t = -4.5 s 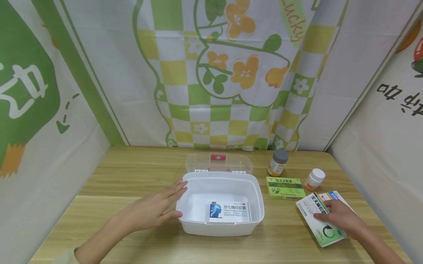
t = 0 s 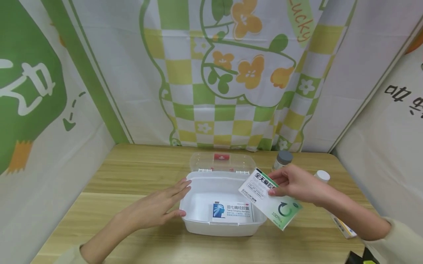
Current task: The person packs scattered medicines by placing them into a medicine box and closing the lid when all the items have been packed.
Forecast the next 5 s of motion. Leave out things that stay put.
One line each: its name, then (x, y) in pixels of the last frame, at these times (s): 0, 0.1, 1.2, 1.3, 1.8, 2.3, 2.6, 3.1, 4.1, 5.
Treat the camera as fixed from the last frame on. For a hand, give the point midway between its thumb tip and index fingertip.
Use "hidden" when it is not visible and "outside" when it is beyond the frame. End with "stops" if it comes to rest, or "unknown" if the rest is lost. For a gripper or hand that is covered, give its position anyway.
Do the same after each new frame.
white and green medicine box: (270, 199) (268, 198) (248, 189) (246, 188) (238, 191) (233, 195) (232, 199) (234, 208) stops
right hand: (257, 187) (255, 186) (235, 181) (235, 181) (225, 184) (221, 188) (221, 193) (222, 201) (225, 192) (252, 197)

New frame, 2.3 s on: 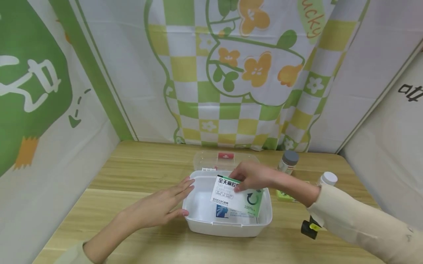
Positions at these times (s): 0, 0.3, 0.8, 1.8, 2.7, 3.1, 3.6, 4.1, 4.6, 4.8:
white and green medicine box: (237, 195) (236, 199) (237, 208) stops
yellow-green medicine box: (287, 194) (287, 194) (287, 194) (287, 194) (287, 194) (287, 194) (287, 194) (287, 194) (299, 189) (299, 189)
right hand: (225, 188) (224, 192) (225, 201) (229, 192) (256, 197) (272, 195) (278, 191) (281, 185) stops

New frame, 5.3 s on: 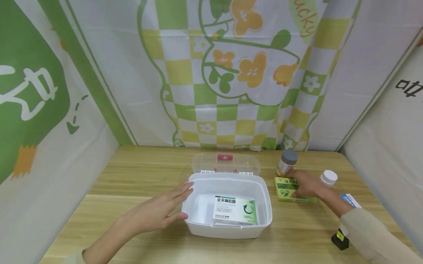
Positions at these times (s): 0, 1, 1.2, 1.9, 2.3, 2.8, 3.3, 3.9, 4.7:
yellow-green medicine box: (294, 189) (300, 197) (300, 197) (302, 200) (301, 198) (300, 198) (294, 197) (280, 197) (261, 197)
right hand: (280, 187) (288, 188) (289, 186) (292, 185) (294, 182) (293, 182) (285, 181) (272, 181) (254, 181)

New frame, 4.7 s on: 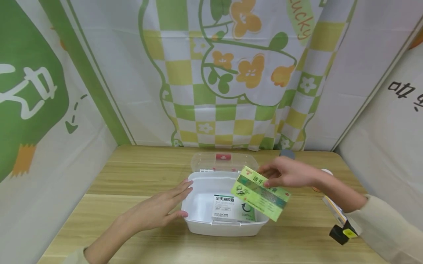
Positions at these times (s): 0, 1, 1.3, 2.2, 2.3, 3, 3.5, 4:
yellow-green medicine box: (260, 194) (242, 189) (239, 188) (234, 197) (234, 199) (233, 206) stops
right hand: (252, 179) (232, 178) (229, 178) (228, 189) (228, 189) (225, 197) (222, 190) (230, 185)

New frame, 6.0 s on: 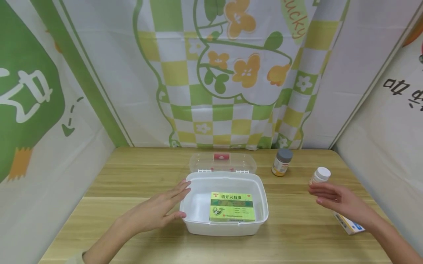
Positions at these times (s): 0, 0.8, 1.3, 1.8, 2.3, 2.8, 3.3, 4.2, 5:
blue, white and orange medicine box: (348, 219) (348, 219) (348, 219) (345, 210) (348, 211) (346, 210) (344, 209) (331, 205) (317, 203)
right hand: (305, 191) (326, 196) (337, 198) (337, 205) (340, 202) unknown

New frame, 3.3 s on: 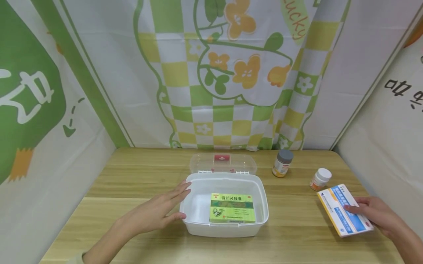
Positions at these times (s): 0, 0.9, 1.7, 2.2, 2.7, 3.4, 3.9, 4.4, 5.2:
blue, white and orange medicine box: (345, 210) (332, 206) (318, 205) (308, 202) (296, 196) (275, 191) (262, 189) (253, 190) (243, 190)
right hand: (339, 201) (326, 196) (311, 193) (301, 190) (287, 183) (268, 178) (257, 179) (248, 179) (237, 177)

